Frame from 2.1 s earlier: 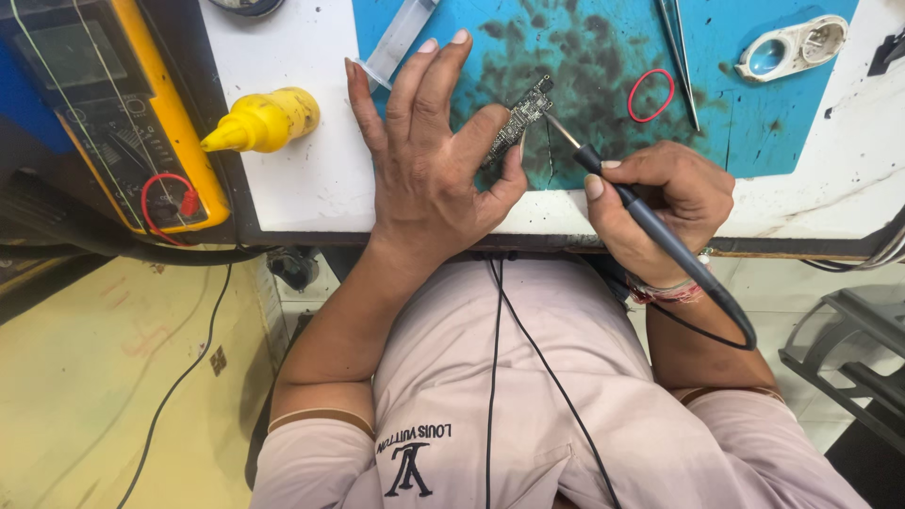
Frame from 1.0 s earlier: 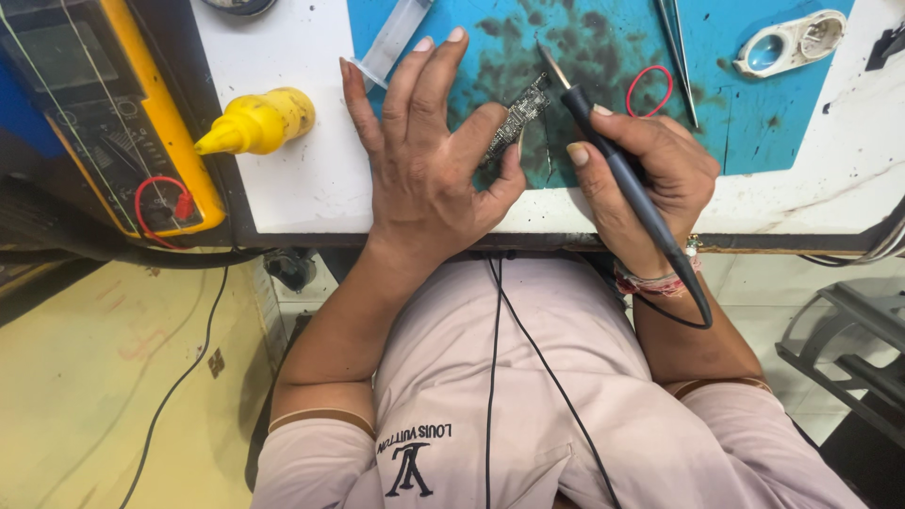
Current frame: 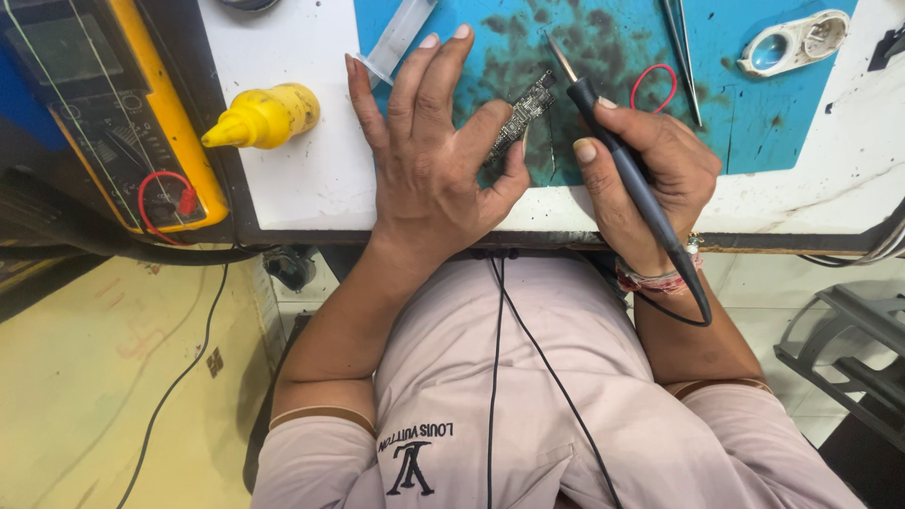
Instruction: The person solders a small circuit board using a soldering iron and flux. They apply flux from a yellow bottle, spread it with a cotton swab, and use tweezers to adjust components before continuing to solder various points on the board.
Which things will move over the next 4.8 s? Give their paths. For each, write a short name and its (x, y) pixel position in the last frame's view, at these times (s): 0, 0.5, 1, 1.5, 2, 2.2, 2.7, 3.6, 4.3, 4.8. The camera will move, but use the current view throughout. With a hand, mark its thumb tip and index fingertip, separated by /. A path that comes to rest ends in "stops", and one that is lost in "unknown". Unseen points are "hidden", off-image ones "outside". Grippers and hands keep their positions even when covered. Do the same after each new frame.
soldering iron: (628, 167) (631, 170) (639, 193) (636, 201) (626, 209) (625, 212) (624, 210) (626, 226) stops
left hand: (521, 143)/(499, 122) (509, 148)/(495, 127) (517, 147)/(499, 129) (509, 146)/(492, 125) (507, 143)/(489, 121) (508, 145)/(488, 124) (509, 150)/(488, 131) (508, 156)/(491, 136) stops
right hand: (580, 139)/(601, 109) (585, 138)/(608, 116) (599, 157)/(620, 144) (594, 168)/(616, 158) (587, 180)/(611, 167) (583, 180)/(608, 170) (582, 186)/(610, 174) stops

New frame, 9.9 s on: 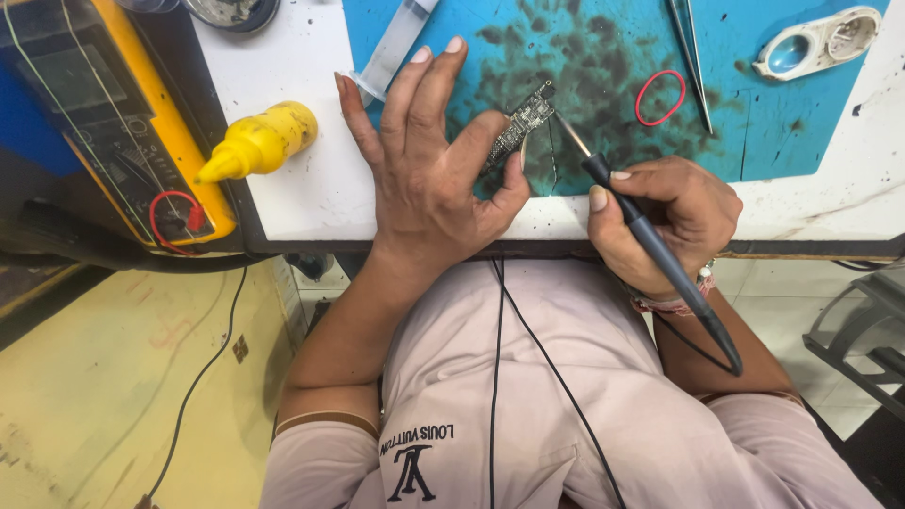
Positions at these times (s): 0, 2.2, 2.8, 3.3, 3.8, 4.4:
small circuit board: (523, 119) (527, 113) (527, 113) (527, 113) (526, 102) (530, 100)
yellow squeeze bottle: (260, 141) (260, 141) (279, 50) (496, 217) (673, 132) (663, 123)
left hand: (512, 155)/(496, 128) (283, 154)/(134, 98) (305, 18)/(263, 95) (513, 236)/(471, 176) (518, 142)/(495, 103) (517, 142)/(502, 105)
right hand: (598, 187)/(628, 179) outside (620, 125)/(640, 118) (536, 250)/(568, 187) (658, 161)/(710, 114) (668, 165)/(696, 128)

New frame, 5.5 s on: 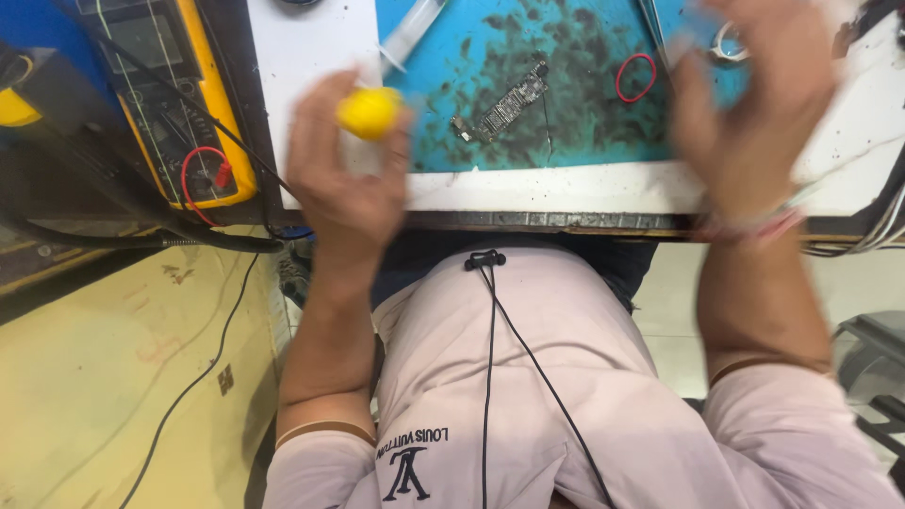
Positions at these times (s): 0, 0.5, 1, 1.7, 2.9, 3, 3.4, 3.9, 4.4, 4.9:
small circuit board: (509, 106) (509, 106) (520, 94) (528, 91) (523, 91) (520, 89) (516, 90) (521, 90) (519, 93) (516, 97)
yellow squeeze bottle: (371, 112) (313, 76) (320, 76) stops
red and white toothbrush: hidden hidden (579, 110) (570, 117) (629, 143) (628, 109) (639, 42) (611, 55) (630, 122) (626, 124)
metal tweezers: (653, 28) (653, 28) (653, 28) (653, 28) (653, 28) (653, 28) outside (679, 18) stops
red rubber band: (635, 76) (635, 76) (635, 76) (635, 76) (635, 76) (635, 76) (635, 76) (637, 56) (633, 45) (633, 45)
left hand: (398, 117)/(354, 79) (361, 81)/(259, 36) (514, 139)/(503, 90) (522, 119)/(515, 88) (525, 123)/(507, 66) (525, 123)/(504, 60) (514, 129)/(498, 85) (515, 130)/(500, 97) stops
right hand: (697, 79)/(710, 50) (838, 3)/(824, 7) (588, 136)/(577, 107) (589, 176)/(575, 132) (649, 159)/(635, 115) (643, 126)/(636, 98) (662, 62)/(651, 38) (626, 99)/(604, 66) (580, 108)/(569, 94) (570, 116)/(556, 100)

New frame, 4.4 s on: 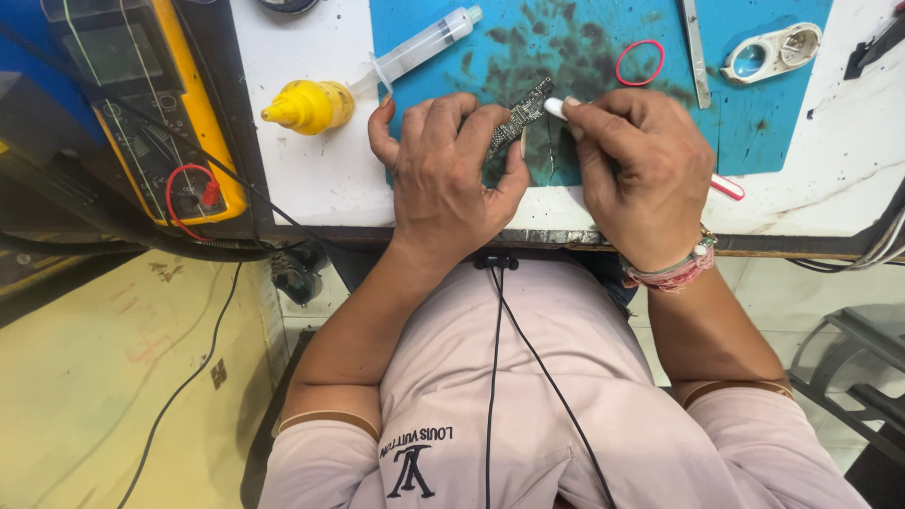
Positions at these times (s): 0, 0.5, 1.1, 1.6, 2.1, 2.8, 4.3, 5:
small circuit board: (520, 113) (518, 117) (517, 117) (522, 116) (531, 119) (539, 132) (539, 132) (532, 116)
red and white toothbrush: (636, 144) (632, 145) (620, 157) (637, 143) (818, 92) (801, 74) stops
metal tweezers: (694, 45) (694, 45) (694, 45) (694, 45) (703, 45) (782, 122) (655, 130) (619, 181)
clear plastic syringe: (427, 44) (427, 44) (427, 44) (427, 44) (427, 44) (471, 45) (528, 67) (347, 10)
left hand: (519, 151)/(502, 117) (521, 150)/(501, 117) (520, 146)/(503, 121) (520, 146)/(506, 120) (515, 126)/(505, 79) (483, 62)/(470, 7) (526, 78)/(528, 36) (525, 149)/(511, 102)
right hand: (584, 127)/(573, 114) (573, 133)/(559, 119) (563, 147)/(547, 133) (577, 126)/(564, 112) (700, 46)/(695, 26) (740, 38)/(784, 23) (614, 120)/(618, 87) (591, 168)/(602, 148)

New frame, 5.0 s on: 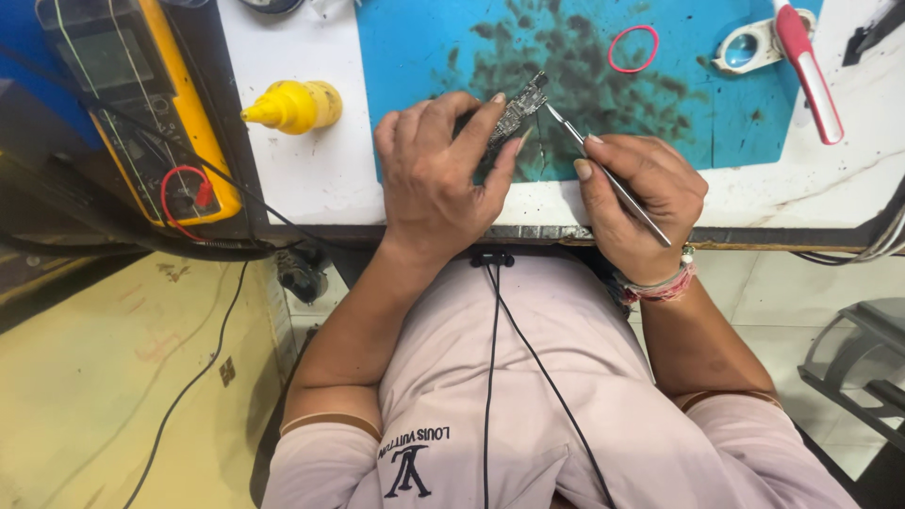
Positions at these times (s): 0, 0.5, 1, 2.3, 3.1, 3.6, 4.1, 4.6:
metal tweezers: (608, 175) (589, 176) (584, 178) (583, 179) (588, 178) stops
right hand: (583, 162)/(593, 142) (568, 166)/(571, 150) (565, 172)/(566, 151) (565, 169)/(566, 151) (569, 167)/(569, 153) (569, 165)/(571, 152) stops

